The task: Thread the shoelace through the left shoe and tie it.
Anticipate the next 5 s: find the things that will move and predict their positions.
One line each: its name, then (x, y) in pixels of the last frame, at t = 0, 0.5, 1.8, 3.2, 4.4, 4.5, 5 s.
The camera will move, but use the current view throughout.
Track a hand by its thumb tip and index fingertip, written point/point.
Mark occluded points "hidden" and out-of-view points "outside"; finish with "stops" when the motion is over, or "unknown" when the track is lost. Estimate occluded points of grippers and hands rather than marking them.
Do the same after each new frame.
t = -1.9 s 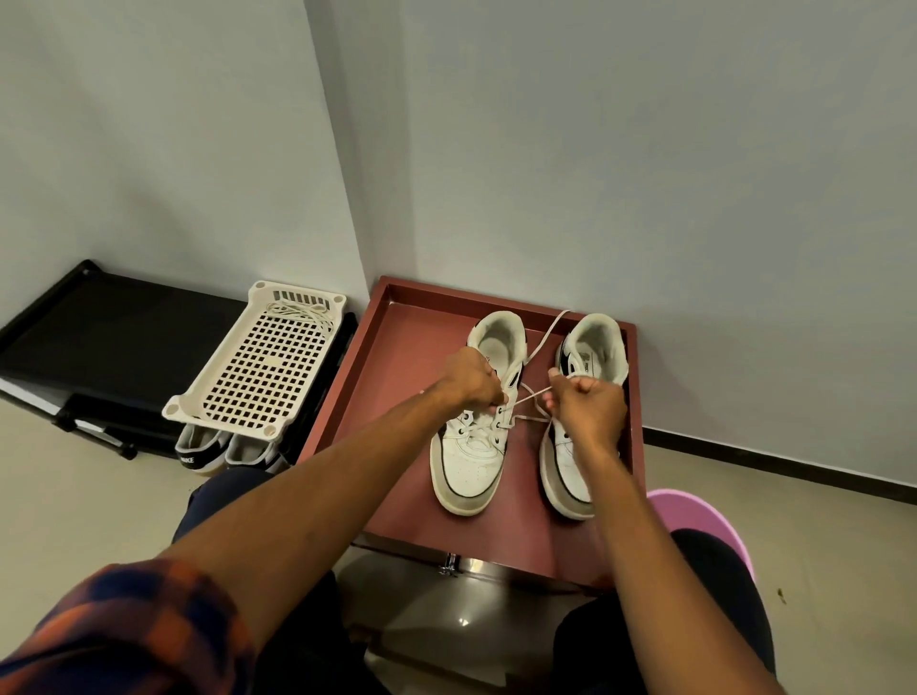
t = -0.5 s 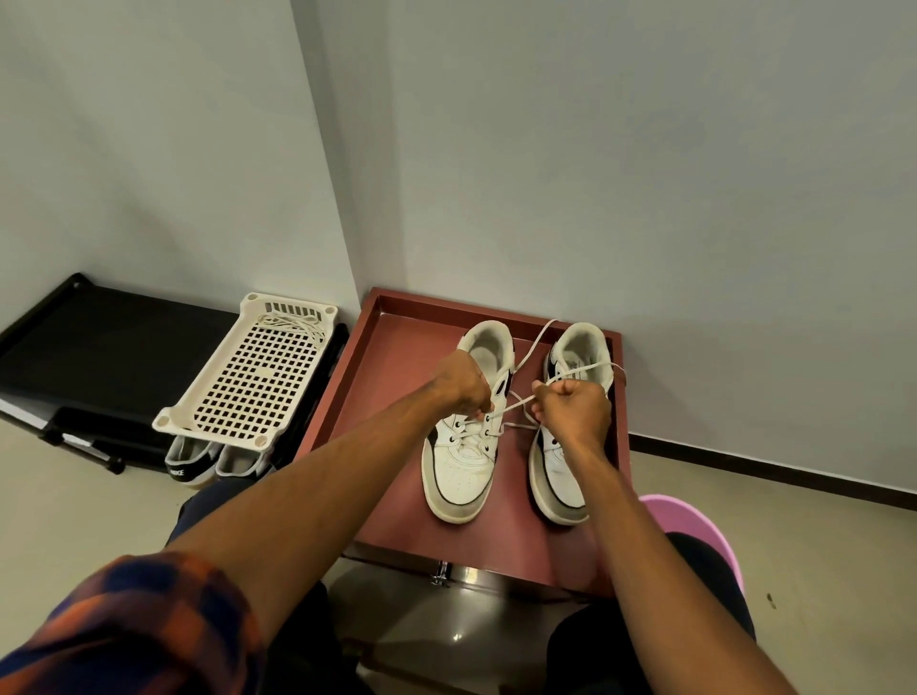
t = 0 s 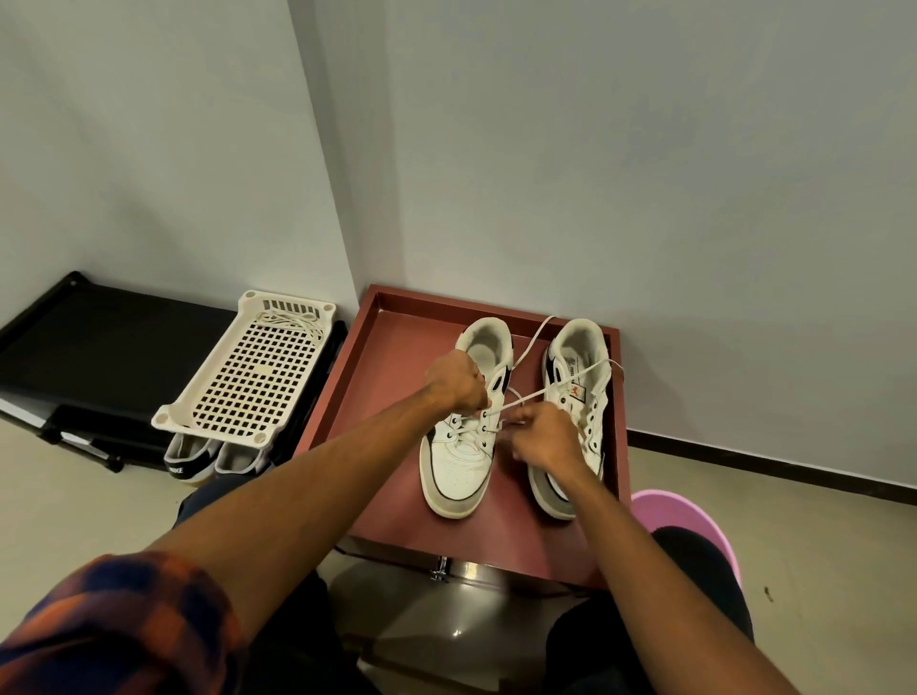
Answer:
white shoelace: (507, 408) (500, 415) (519, 412) (499, 445) (483, 469) (479, 465) (485, 441)
left hand: (493, 405)/(479, 400) (494, 400)/(492, 401) (523, 413)/(515, 402) (460, 444)/(444, 473) (456, 461)/(455, 459) (461, 463)/(461, 461) (453, 387)/(441, 394)
right hand: (509, 435)/(498, 433) (499, 452)/(513, 466) (529, 388)/(518, 382) (577, 472)/(577, 459) (478, 478)/(483, 477) (466, 476)/(469, 458) (486, 432)/(484, 432)

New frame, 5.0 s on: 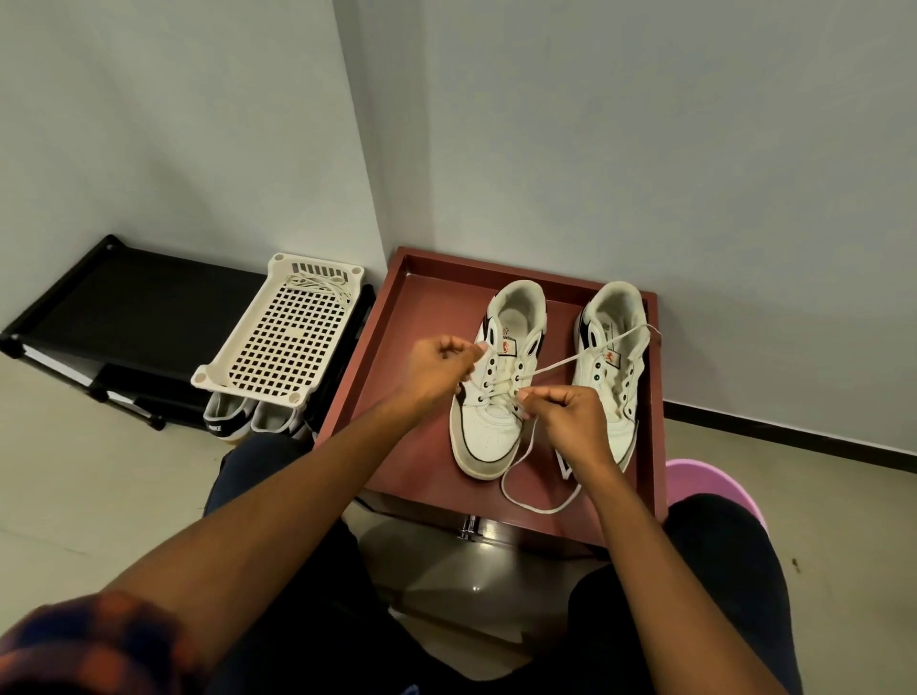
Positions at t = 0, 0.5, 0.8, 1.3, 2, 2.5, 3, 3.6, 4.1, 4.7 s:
white shoelace: (519, 404) (500, 388) (490, 389) (489, 386) (490, 391) (500, 388) (499, 385) stops
left hand: (486, 350)/(474, 357) (504, 358)/(495, 343) (471, 364)/(484, 355) (472, 366)/(486, 353) (478, 376)/(477, 369) (449, 361)/(452, 365) (423, 324)/(423, 316) (397, 328)/(393, 315) (484, 368)/(475, 362) (454, 356)/(464, 325)
right hand: (520, 395)/(517, 395) (510, 381)/(506, 379) (501, 374)/(497, 373) (493, 369)/(491, 363) (490, 371)/(491, 384) (487, 318)/(507, 329) (493, 339)/(505, 347) stops

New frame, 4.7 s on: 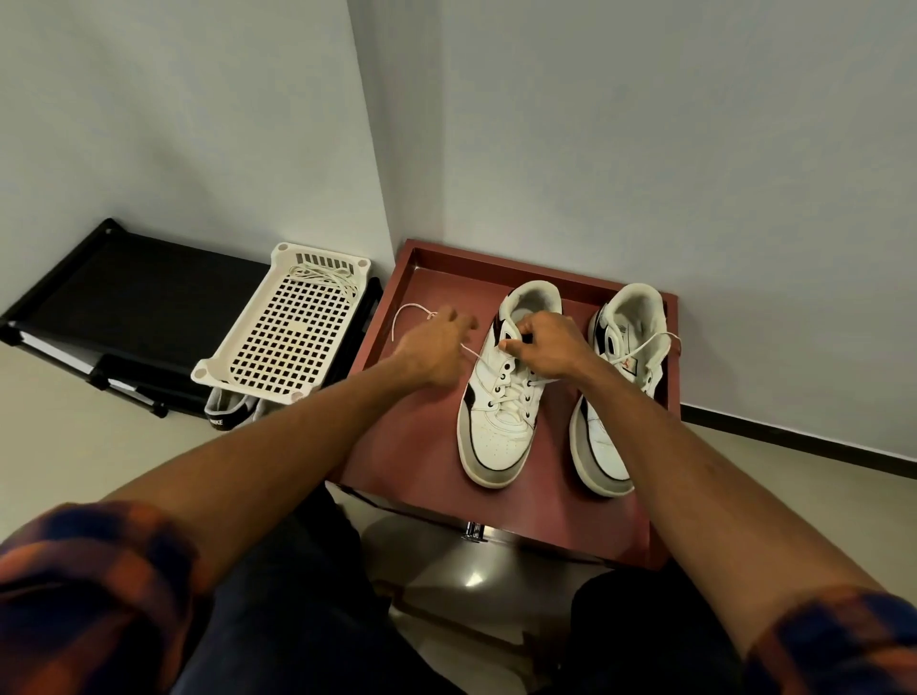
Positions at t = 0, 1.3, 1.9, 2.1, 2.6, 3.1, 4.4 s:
white shoelace: (502, 385) (501, 386) (540, 381) (563, 381) (564, 379) (553, 379) (513, 396)
left hand: (463, 357)/(473, 324) (472, 355)/(464, 354) (563, 375)/(570, 358) (569, 381)/(556, 394) (561, 365)/(552, 370) (590, 437)/(610, 451) (488, 407)/(487, 418)
right hand: (501, 341)/(516, 354) (498, 348)/(517, 353) (590, 377)/(586, 380) (595, 382)/(594, 390) (615, 352)/(593, 369) (628, 359)/(615, 356) (515, 426)/(513, 431)

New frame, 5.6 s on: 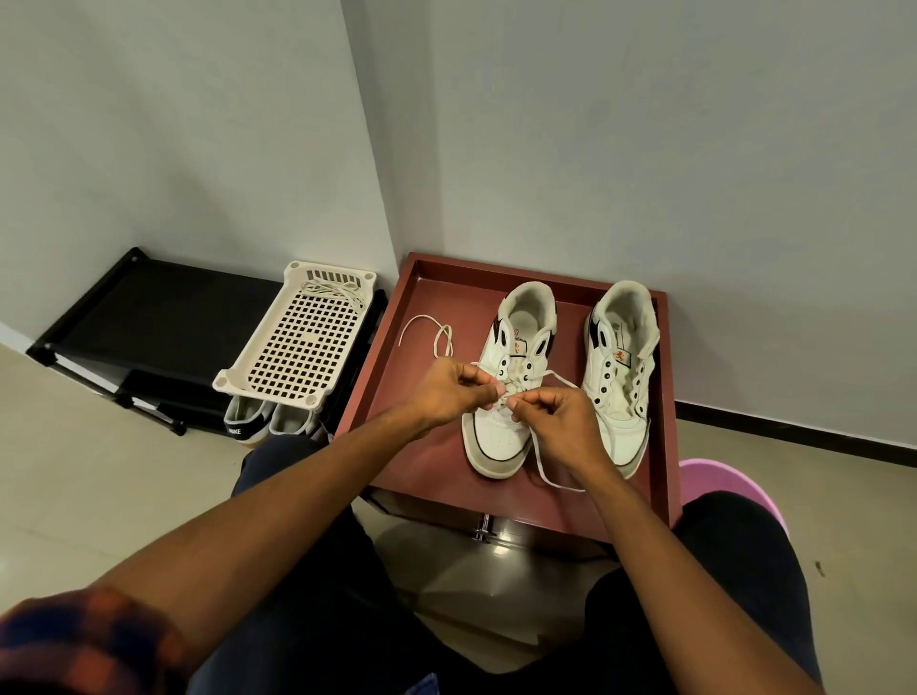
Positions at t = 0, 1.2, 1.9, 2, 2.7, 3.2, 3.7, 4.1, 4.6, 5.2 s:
white shoelace: (512, 387) (500, 376) (500, 379) (500, 378) (504, 374) (506, 378) (495, 372) stops
left hand: (500, 391)/(498, 390) (478, 350)/(496, 335) (488, 364)/(489, 365) (486, 359)/(488, 363) (391, 256)/(396, 248) (493, 358)/(492, 344) (421, 281)/(417, 269) (494, 354)/(490, 342) (491, 334)/(493, 326) (488, 318)/(462, 345)
right hand: (510, 402)/(508, 403) (509, 362)/(507, 364) (502, 360)/(509, 378) (506, 358)/(514, 379) (514, 340)/(523, 345) (512, 337)/(519, 345) (515, 335)/(526, 347) (512, 331)/(520, 341) stops

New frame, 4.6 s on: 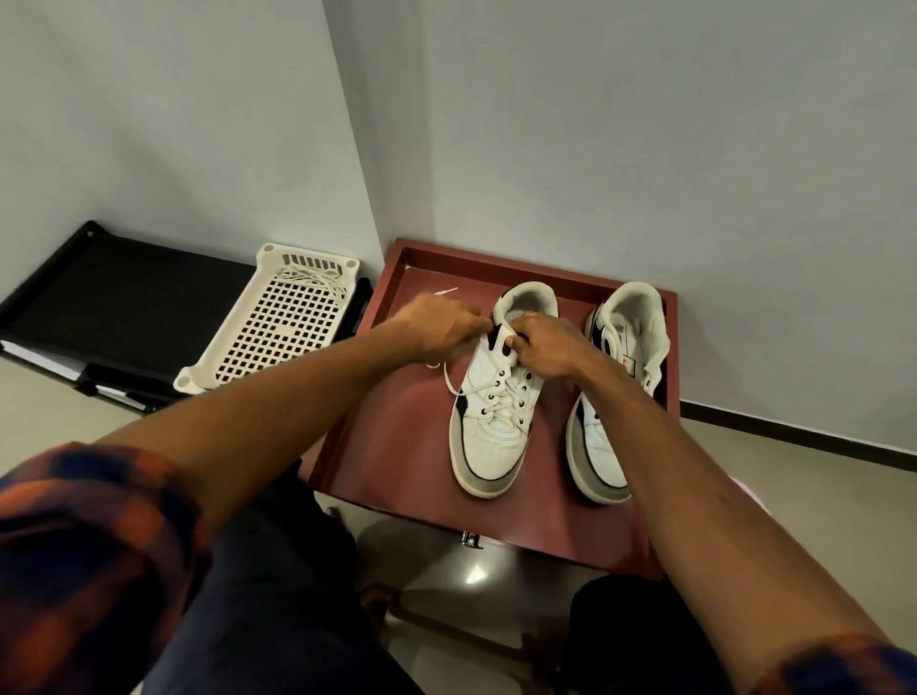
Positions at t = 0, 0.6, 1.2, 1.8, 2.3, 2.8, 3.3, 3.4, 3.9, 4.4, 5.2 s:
white shoelace: (491, 385) (488, 386) (496, 392) (489, 398) (448, 390) (423, 383) (440, 403) (440, 410) (470, 418) (487, 416) (506, 393)
left hand: (484, 338)/(486, 327) (481, 320)/(451, 349) (468, 329)/(475, 338) (419, 344)/(424, 336) (408, 362)/(412, 360) (413, 368)/(406, 360) (401, 398)/(402, 396) (435, 417)/(443, 392) (455, 433)/(459, 429) (481, 437)/(487, 428) (510, 378)/(512, 375)
right hand: (508, 333)/(510, 335) (508, 333)/(512, 340) (514, 346)/(516, 358) (513, 348)/(532, 366) (472, 354)/(479, 348) (411, 410)/(416, 437) (450, 407)/(451, 422) (454, 419)/(456, 437) (478, 434)/(481, 434) (485, 422)/(482, 440) (526, 354)/(555, 393)

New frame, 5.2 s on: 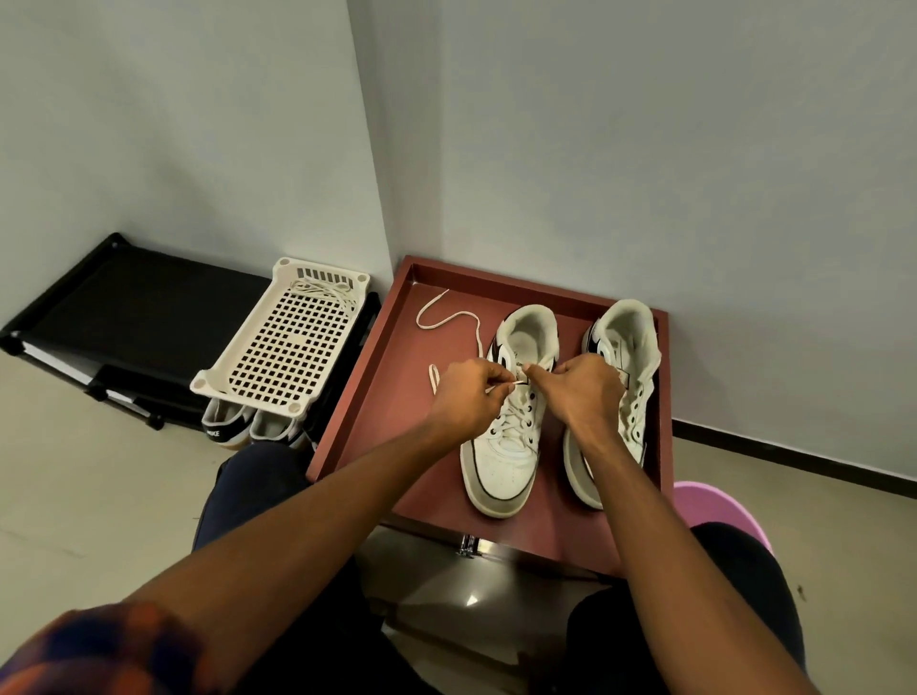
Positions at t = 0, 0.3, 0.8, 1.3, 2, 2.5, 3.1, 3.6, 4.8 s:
white shoelace: (507, 398) (515, 402) (520, 404) (522, 406) (525, 410) (525, 412) (531, 399) stops
left hand: (511, 384)/(513, 382) (517, 389)/(524, 388) (523, 389)/(530, 393) (526, 389)/(534, 388) (527, 393)/(536, 396) (519, 392)/(528, 383) (533, 377)/(529, 378) (541, 375)/(534, 379) (537, 371)/(529, 375)
right hand: (527, 362)/(554, 398) (542, 371)/(550, 393) (546, 373)/(545, 390) (555, 383)/(553, 388) (554, 384)/(553, 390) (543, 401)/(544, 402) (659, 352)/(644, 345) (560, 382)/(556, 412) (552, 373)/(549, 388)

